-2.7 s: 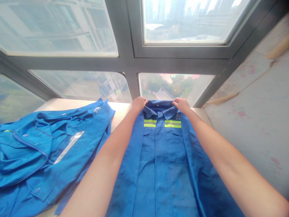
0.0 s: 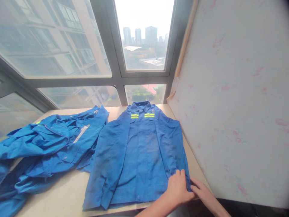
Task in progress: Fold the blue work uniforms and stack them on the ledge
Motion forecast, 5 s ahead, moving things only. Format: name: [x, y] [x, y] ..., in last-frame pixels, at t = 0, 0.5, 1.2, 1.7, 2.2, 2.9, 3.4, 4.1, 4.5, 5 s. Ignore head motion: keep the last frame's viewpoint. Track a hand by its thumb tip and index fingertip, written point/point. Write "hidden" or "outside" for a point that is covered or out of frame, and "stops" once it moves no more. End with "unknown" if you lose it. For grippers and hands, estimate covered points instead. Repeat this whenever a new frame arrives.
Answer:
blue work jacket with yellow reflective stripes: [141, 151] [141, 151] [135, 152] [134, 152] [135, 154] [146, 153] [150, 151] [153, 150] stops
left hand: [194, 194]/[185, 175] [178, 180]/[179, 174] [154, 186]/[150, 175] [140, 189]/[137, 178] [139, 194]/[140, 186] [163, 196]/[162, 188] [116, 178]/[111, 173] [125, 186]/[124, 174] [130, 189]/[125, 174] [130, 188]/[125, 177]
right hand: [191, 185]/[185, 178] [181, 135]/[180, 136] [153, 114]/[152, 115] [140, 126]/[139, 123] [138, 133]/[139, 127] [149, 132]/[148, 126] [134, 130]/[135, 127] [113, 138]/[115, 131] [114, 142]/[116, 132] [121, 134]/[124, 129]

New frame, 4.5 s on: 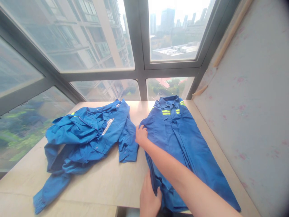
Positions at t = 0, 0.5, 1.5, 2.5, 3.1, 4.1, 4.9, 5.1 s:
blue work jacket with yellow reflective stripes: [180, 151] [179, 150] [177, 152] [180, 149] [181, 148] [182, 147] [173, 149] [169, 148]
left hand: [158, 187]/[150, 170] [157, 185]/[150, 172] [150, 187]/[150, 173] [159, 200]/[158, 183] [196, 199]/[200, 189] [196, 194]/[198, 184] [167, 182]/[174, 166] [164, 183]/[170, 166]
right hand: [137, 136]/[138, 126] [143, 129]/[146, 124] [179, 181]/[173, 168] [141, 124]/[143, 121] [173, 122]/[170, 117] [171, 120]/[169, 119] [158, 127]/[157, 121] [156, 126]/[154, 123]

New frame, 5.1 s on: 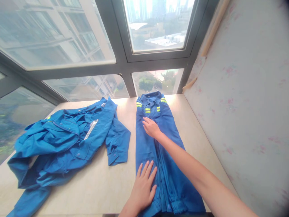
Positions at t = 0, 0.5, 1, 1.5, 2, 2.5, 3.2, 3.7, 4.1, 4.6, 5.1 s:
blue work jacket with yellow reflective stripes: [159, 148] [160, 153] [160, 153] [160, 153] [160, 153] [161, 159] [156, 129] [155, 130] [155, 130] [157, 134] [165, 161]
left hand: [153, 185]/[158, 168] [157, 183]/[161, 168] [159, 201]/[162, 185] outside/[156, 196] [140, 214]/[150, 207] [144, 211]/[150, 200] [140, 132]/[143, 135] [139, 132]/[140, 133] [137, 132]/[139, 136] [139, 158]/[139, 156] [135, 151]/[135, 148]
right hand: [145, 126]/[142, 123] [152, 135]/[154, 127] [173, 188]/[167, 174] [178, 199]/[174, 182] [204, 216]/[188, 205] [196, 207]/[186, 201] [172, 130]/[169, 128] [173, 133]/[171, 132] [175, 134]/[174, 137] [182, 152]/[181, 153] [188, 145]/[186, 144]

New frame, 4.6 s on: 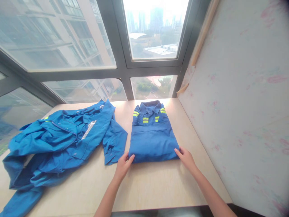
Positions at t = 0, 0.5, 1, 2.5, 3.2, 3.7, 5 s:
blue work jacket with yellow reflective stripes: [152, 134] [160, 159] [160, 159] [159, 156] [158, 156] [159, 154] [157, 155]
left hand: [135, 156]/[135, 155] [131, 150]/[132, 147] [139, 134]/[139, 133] [147, 153]/[147, 143] [146, 153]/[147, 144] [146, 152]/[147, 143] [141, 119]/[140, 117]
right hand: [175, 150]/[174, 152] [181, 143]/[180, 143] [163, 127]/[164, 125] [144, 132]/[145, 131] [139, 129]/[137, 126] [146, 128]/[142, 125] [163, 131]/[160, 124]

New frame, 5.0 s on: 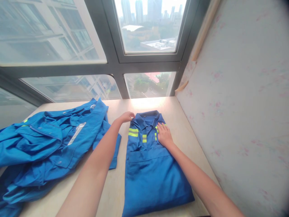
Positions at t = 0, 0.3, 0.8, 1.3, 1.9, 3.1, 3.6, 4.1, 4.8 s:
left hand: [136, 120]/[135, 118] [134, 124]/[134, 124] [138, 118]/[138, 119] [134, 118]/[135, 118] [133, 139]/[134, 133] [143, 137]/[142, 130] [125, 162]/[137, 156] [126, 168]/[138, 164] [133, 161]/[141, 149]
right hand: [160, 133]/[157, 126] [160, 133]/[157, 126] [159, 133]/[157, 126] [159, 133]/[157, 125] [137, 129]/[137, 129] [159, 133]/[157, 126] [178, 158]/[169, 155] [175, 159]/[168, 154] [173, 153]/[168, 144]

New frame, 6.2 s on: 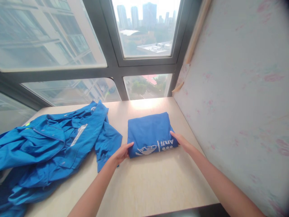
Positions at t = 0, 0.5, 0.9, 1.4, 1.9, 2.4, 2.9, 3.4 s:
right hand: [170, 132]/[167, 135] [171, 134]/[171, 138] [170, 135]/[170, 137] [174, 134]/[172, 137] [172, 134]/[173, 138] [175, 139]/[175, 142] [176, 142]/[174, 142] [170, 138]/[172, 139]

